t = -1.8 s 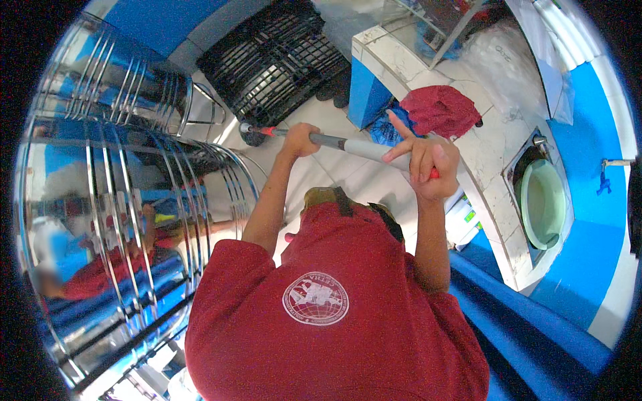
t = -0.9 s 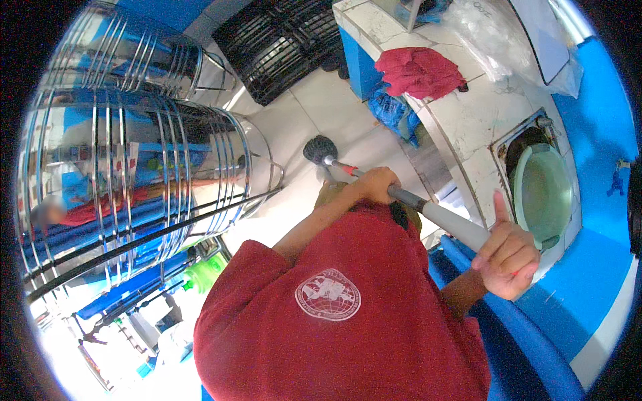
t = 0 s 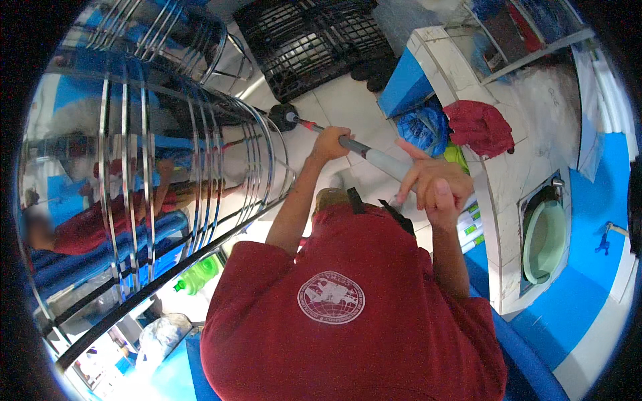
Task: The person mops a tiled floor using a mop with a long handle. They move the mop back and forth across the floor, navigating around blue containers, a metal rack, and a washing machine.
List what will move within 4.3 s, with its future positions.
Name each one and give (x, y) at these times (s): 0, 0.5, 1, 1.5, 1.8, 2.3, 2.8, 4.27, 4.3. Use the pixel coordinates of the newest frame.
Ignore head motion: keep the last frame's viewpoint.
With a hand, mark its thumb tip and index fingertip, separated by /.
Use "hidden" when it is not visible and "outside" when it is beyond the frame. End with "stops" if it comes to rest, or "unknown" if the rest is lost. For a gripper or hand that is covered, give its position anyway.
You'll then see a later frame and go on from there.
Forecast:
long-handled mop with grey and red handle: (353, 145) (362, 152) (424, 204) (473, 249) (465, 245) (398, 165) (340, 147) (430, 278) (429, 278)
left hand: (352, 141)/(346, 142) (353, 146)/(346, 144) (391, 194)/(395, 186) (458, 250)/(456, 244) (445, 244)/(442, 239) (389, 168)/(392, 159) (342, 137)/(335, 136) (416, 261)/(415, 255) (412, 259)/(411, 252)
right hand: (441, 177)/(432, 209) (449, 185)/(439, 209) (511, 255)/(498, 265) (560, 304)/(543, 305) (554, 314)/(535, 315) (516, 231)/(494, 237) (418, 185)/(397, 194) (502, 360)/(526, 346) (501, 362)/(526, 347)

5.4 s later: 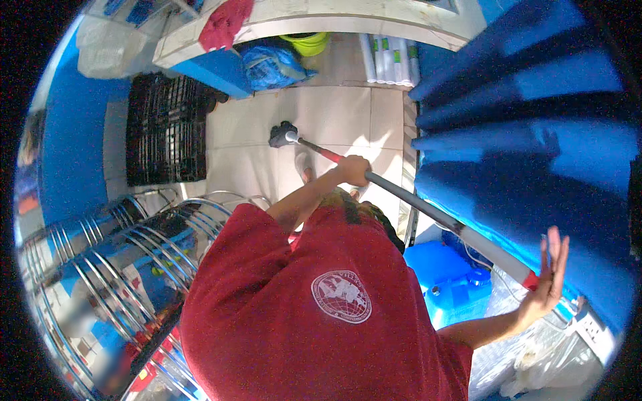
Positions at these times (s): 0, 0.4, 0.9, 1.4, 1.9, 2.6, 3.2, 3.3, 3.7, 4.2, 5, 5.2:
long-handled mop with grey and red handle: (396, 189) (425, 228) (326, 167) (230, 155) (261, 158) (440, 251) (368, 179) (340, 159) (242, 153) (320, 170) (410, 182) (383, 158)
left hand: (362, 181)/(362, 178) (401, 218)/(401, 211) (306, 165)/(308, 156) (237, 158)/(235, 155) (253, 164)/(254, 161) (422, 245)/(418, 240) (357, 180)/(360, 177) (332, 164)/(335, 161) (245, 156)/(245, 153) (324, 177)/(329, 172) (416, 190)/(423, 185) (391, 171)/(397, 171)
right hand: (550, 268)/(564, 240) (562, 362)/(580, 337) (433, 199)/(414, 177) (251, 151)/(222, 136) (309, 145)/(300, 107) (536, 363)/(558, 345) (510, 215)/(504, 179) (463, 163)/(446, 126) (271, 166)/(264, 145) (396, 252)/(387, 228) (465, 309)/(458, 275) (516, 249)/(509, 207)

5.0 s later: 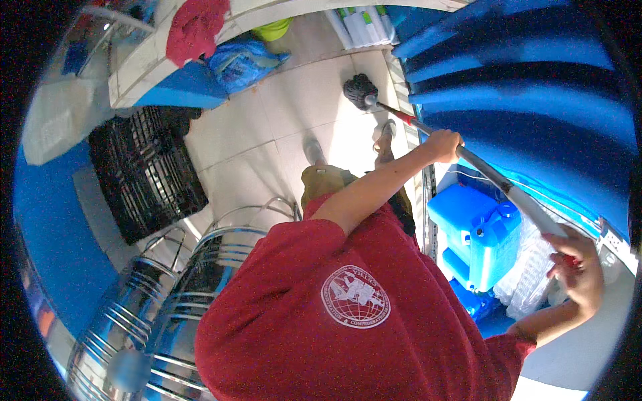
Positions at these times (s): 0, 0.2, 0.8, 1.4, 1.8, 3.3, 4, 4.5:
long-handled mop with grey and red handle: (469, 157) (450, 143) (331, 109) (260, 47) (256, 54) (327, 138) (426, 161) (428, 65)
left hand: (456, 155)/(459, 148) (437, 146)/(440, 143) (338, 122)/(331, 119) (276, 71)/(267, 73) (269, 62)/(264, 67) (309, 134)/(303, 140) (405, 156)/(406, 158) (405, 88)/(397, 93)
right hand: (556, 256)/(552, 238) (582, 218)/(579, 196) (465, 48)/(431, 38) unknown

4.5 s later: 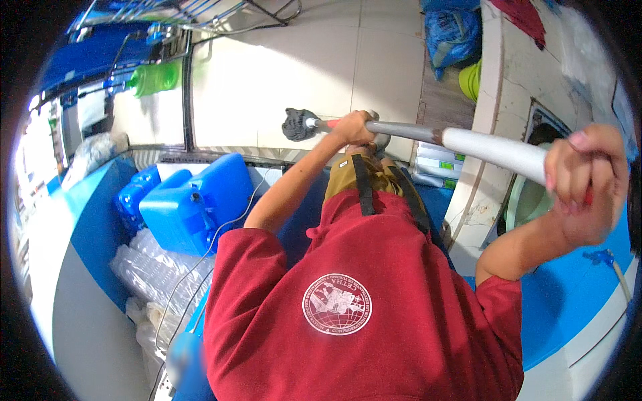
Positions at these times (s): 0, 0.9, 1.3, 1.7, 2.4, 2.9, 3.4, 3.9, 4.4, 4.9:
long-handled mop with grey and red handle: (406, 130) (443, 181) (376, 66) (288, 13) (330, 81) (357, 15) outside outside outside (244, 101)
left hand: (374, 133)/(370, 126) (409, 153)/(411, 146) (368, 67)/(366, 41) (324, 46)/(318, 23) (342, 94)/(347, 90) (358, 37)/(364, 25) (356, 23)/(372, 22) outside outside (272, 86)/(276, 99)
right hand: (604, 159)/(582, 140) (524, 348)/(527, 349) (404, 154)/(399, 130) (316, 50)/(319, 49) (224, 185)/(200, 170) outside unknown

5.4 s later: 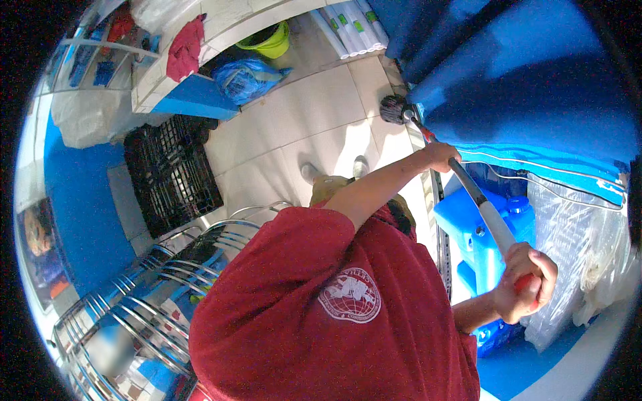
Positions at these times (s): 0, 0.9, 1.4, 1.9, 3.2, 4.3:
long-handled mop with grey and red handle: (461, 173) (351, 138) (204, 166) (343, 139) (416, 65) (367, 175)
left hand: (447, 169)/(454, 167) (352, 147)/(349, 145) (240, 171)/(230, 159) (348, 143)/(357, 137) (397, 105)/(393, 101) (374, 168)/(376, 167)
right hand: (540, 284)/(539, 255) (497, 120)/(479, 123) (242, 150)/(248, 164) (492, 175)/(452, 173) (538, 11)/(511, 6) (325, 289)/(329, 275)

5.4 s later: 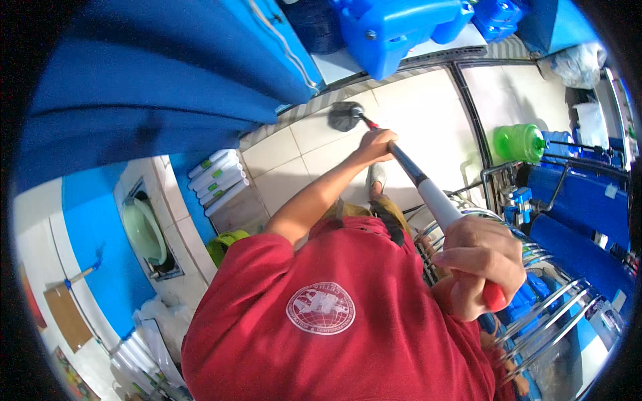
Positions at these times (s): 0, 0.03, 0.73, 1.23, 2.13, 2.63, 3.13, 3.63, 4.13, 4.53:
long-handled mop with grey and red handle: (407, 164) (416, 164) (489, 185) (442, 170) (337, 174) (247, 221) (217, 261) (246, 236) (300, 163) (297, 223)
left hand: (398, 147)/(391, 144) (405, 147)/(400, 144) (463, 177)/(460, 174) (409, 151)/(408, 151) (335, 158)/(336, 151) (268, 196)/(273, 197) (231, 247)/(237, 248) (267, 211)/(271, 210) (328, 136)/(338, 142) (326, 199)/(330, 205)
right hand: (456, 265)/(447, 260) (460, 262)/(453, 253) (566, 287)/(566, 276) (518, 265)/(510, 253) (311, 288)/(320, 282) (159, 311)/(167, 298) (123, 320)/(135, 337) (180, 325)/(189, 326) (230, 235)/(228, 216) (197, 277)/(196, 264)

